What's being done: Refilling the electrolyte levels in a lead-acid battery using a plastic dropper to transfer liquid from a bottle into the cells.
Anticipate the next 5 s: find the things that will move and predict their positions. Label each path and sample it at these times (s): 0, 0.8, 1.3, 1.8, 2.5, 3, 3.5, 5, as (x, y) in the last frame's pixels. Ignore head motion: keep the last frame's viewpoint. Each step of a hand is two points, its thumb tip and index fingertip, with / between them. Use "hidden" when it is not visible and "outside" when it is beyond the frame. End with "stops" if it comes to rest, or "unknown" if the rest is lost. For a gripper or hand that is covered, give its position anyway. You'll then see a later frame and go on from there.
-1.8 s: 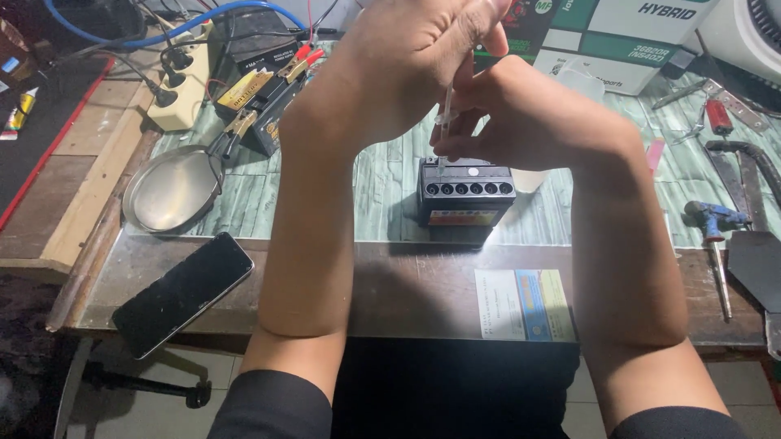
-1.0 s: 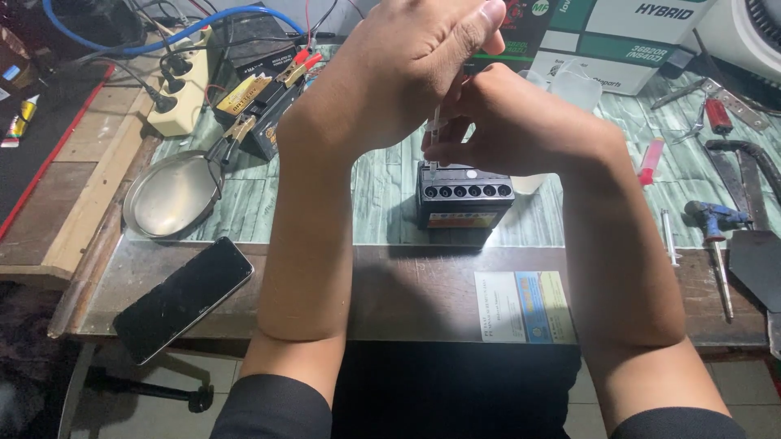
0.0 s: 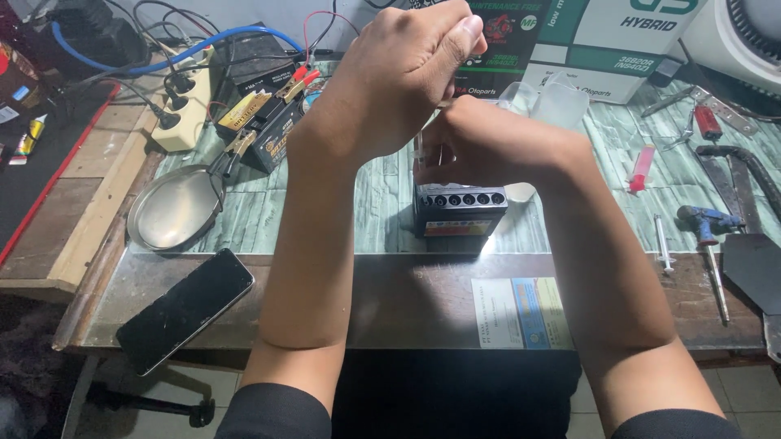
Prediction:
thin plastic syringe: (420, 144) (423, 167) (426, 185) (428, 189) (431, 179) (433, 175) (436, 169) (562, 56)
left hand: (472, 27)/(466, 69) (496, 65)/(475, 83) (499, 79)/(470, 101) (503, 86)/(469, 113) (522, 86)/(473, 122) (480, 100)/(455, 124) (447, 150)/(472, 148) (581, 70)/(575, 4)
right hand: (434, 170)/(454, 165) (425, 172)/(445, 179) (437, 171)/(443, 170) (440, 175)/(449, 179) (478, 178)/(497, 192) (455, 191)/(480, 188) (463, 189)/(486, 184) (580, 102)/(598, 66)

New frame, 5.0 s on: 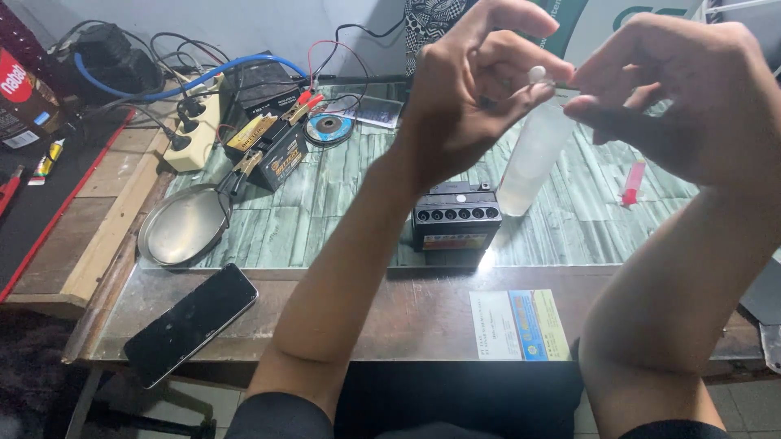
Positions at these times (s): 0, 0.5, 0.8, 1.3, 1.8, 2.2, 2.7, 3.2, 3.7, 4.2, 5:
thin plastic syringe: (538, 80) (561, 84) (549, 76) (540, 92) (533, 119) (537, 123) (537, 122) (543, 118) (546, 119) stops
left hand: (556, 93)/(546, 36) (562, 95)/(567, 32) (561, 81)/(556, 30) (559, 89)/(552, 50) (544, 114)/(542, 108) (542, 114)/(541, 112) (544, 120)/(543, 112) (546, 120)/(544, 115) (548, 122)/(546, 121) stops
right hand: (560, 120)/(575, 89) (563, 110)/(582, 85) (558, 94)/(583, 75) (559, 88)/(572, 92) (526, 104)/(566, 121) (536, 106)/(567, 124) (530, 109)/(579, 125) (586, 105)/(599, 102) (579, 89)/(596, 106) (592, 83)/(601, 96) (582, 57)/(600, 69)

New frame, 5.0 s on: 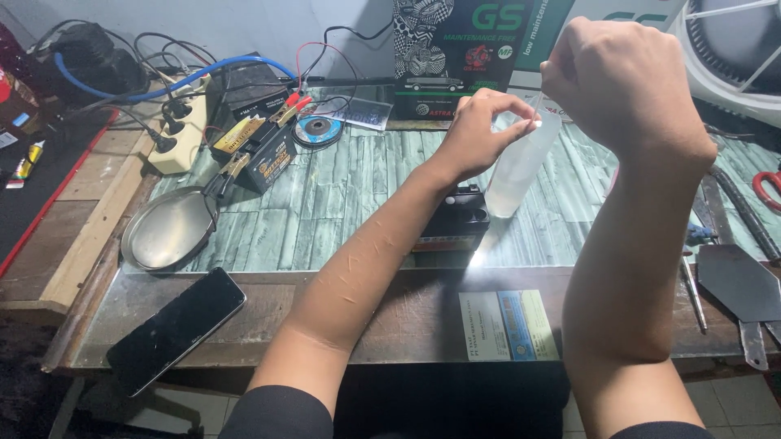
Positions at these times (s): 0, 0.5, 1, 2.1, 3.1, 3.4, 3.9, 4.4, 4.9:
thin plastic syringe: (537, 121) (532, 102) (471, 59) (507, 95) (502, 128) (498, 130) (493, 135) (496, 160) (494, 165)
left hand: (534, 125)/(536, 122) (542, 109)/(533, 98) (484, 75)/outside (491, 137)/(517, 44) (499, 162)/(529, 69) (493, 164)/(521, 89) (485, 169)/(517, 105) (481, 183)/(488, 182) (479, 188)/(483, 187)
right hand: (568, 62)/(585, 74) (542, 64)/(555, 59) (560, 65)/(582, 49) (524, 101)/(524, 101) (503, 147)/(516, 90) (500, 146)/(513, 97) (495, 141)/(512, 96) (484, 133)/(512, 137) (500, 116)/(526, 135)

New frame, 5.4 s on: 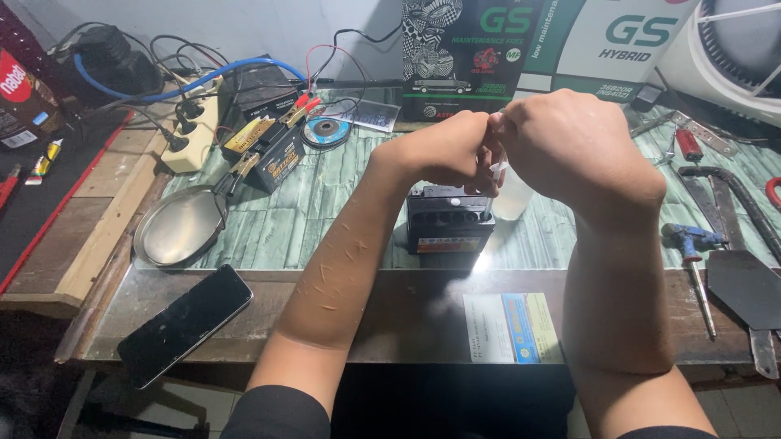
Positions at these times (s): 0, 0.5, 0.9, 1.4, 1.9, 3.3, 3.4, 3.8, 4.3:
thin plastic syringe: (500, 165) (511, 167) (508, 171) (516, 164) (516, 165) (509, 196) (508, 194) (508, 180) (508, 171)
left hand: (485, 188)/(484, 178) (505, 189)/(499, 179) (534, 146)/(537, 172) (540, 132)/(510, 183) (532, 120)/(528, 178) (536, 179)/(512, 192) (535, 171)/(519, 191) (537, 179)/(526, 188) (507, 188)/(503, 189)
right hand: (515, 125)/(527, 160) (540, 124)/(553, 157) (520, 118)/(552, 140) (535, 83)/(589, 114) (508, 106)/(559, 133) (501, 126)/(538, 147) (500, 128)/(541, 147) (508, 112)/(533, 125) (497, 136)/(532, 149)

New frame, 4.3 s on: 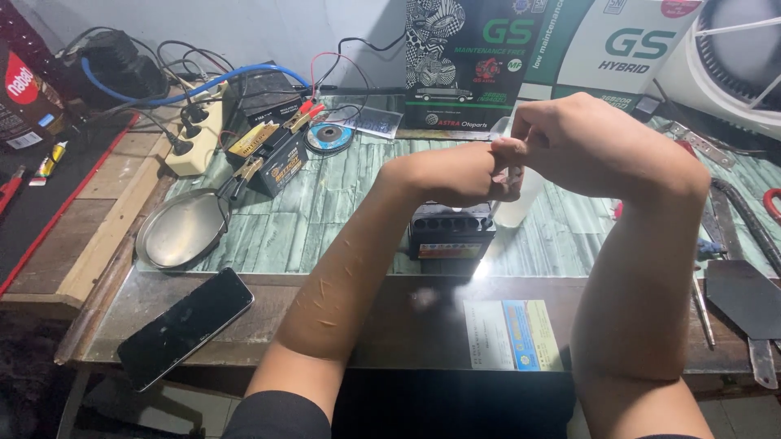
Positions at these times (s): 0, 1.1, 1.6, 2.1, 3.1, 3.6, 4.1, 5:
thin plastic syringe: (509, 178) (543, 87) (547, 100) (541, 125) (539, 129) (539, 132) (544, 130) (544, 109)
left hand: (508, 195)/(504, 195) (552, 94)/(553, 92) (550, 102)/(554, 102) (550, 122)/(544, 120) (540, 134)/(541, 135) (545, 134)/(542, 137) (545, 135)/(542, 133) (544, 111)/(539, 112)
right hand: (498, 143)/(533, 157) (537, 89)/(568, 89) (557, 102)/(571, 101) (554, 115)/(565, 125) (537, 118)/(579, 144) (569, 118)/(589, 133) (561, 102)/(583, 111) (540, 83)/(568, 52)

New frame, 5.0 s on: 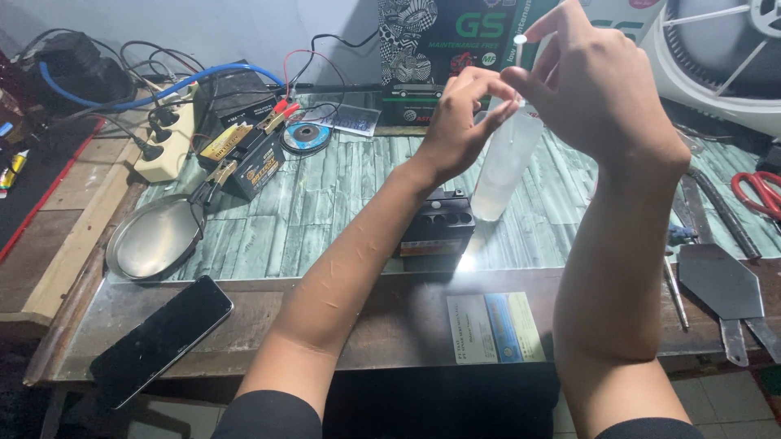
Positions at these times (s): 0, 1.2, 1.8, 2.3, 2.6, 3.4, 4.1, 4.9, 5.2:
thin plastic syringe: (516, 102) (554, 140) (534, 150) (490, 162) (487, 165) (490, 162) (467, 176) stops
small black battery with six open cells: (437, 226) (437, 226) (433, 220) (407, 181) (409, 183) (410, 187) (422, 202) stops
left hand: (517, 104)/(513, 105) (283, 28)/(288, 13) (427, 242)/(417, 194) (413, 210)/(382, 161) (415, 214)/(386, 163) (422, 215)/(390, 168) (425, 228)/(400, 179) (425, 234)/(403, 186) (425, 234)/(402, 186)
right hand: (511, 77)/(537, 45) (519, 132)/(647, 96) (524, 143)/(643, 130) (481, 161)/(569, 151) (484, 166)/(559, 157) (483, 165)/(570, 135) (465, 183)/(515, 133) (461, 176)/(512, 119) (459, 174)/(493, 126)

